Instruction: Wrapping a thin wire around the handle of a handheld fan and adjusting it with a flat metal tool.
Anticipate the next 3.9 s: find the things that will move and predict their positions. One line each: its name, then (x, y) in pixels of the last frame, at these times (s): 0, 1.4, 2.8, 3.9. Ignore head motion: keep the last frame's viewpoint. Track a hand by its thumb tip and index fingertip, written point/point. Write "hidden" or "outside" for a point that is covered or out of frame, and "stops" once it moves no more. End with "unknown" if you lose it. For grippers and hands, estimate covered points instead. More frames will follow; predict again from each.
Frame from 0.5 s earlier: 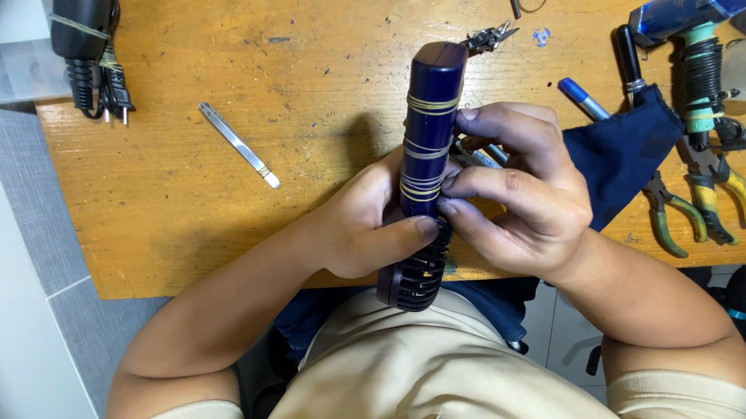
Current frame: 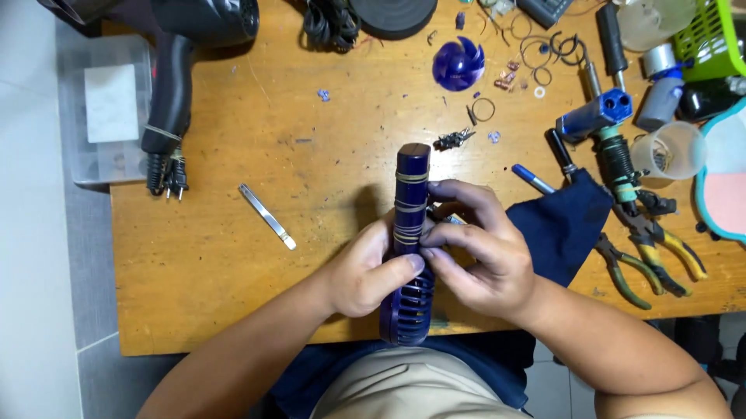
dark blue handheld fan with wire-wrapped handle: (408, 247) (408, 240) (393, 248) (408, 246)
left hand: (422, 258)/(445, 223) (409, 236)/(443, 217) (374, 231)/(429, 216) (413, 239)/(424, 232)
right hand: (429, 248)/(428, 238) (428, 236)/(438, 224) (423, 248)/(425, 231) (468, 222)/(470, 182)

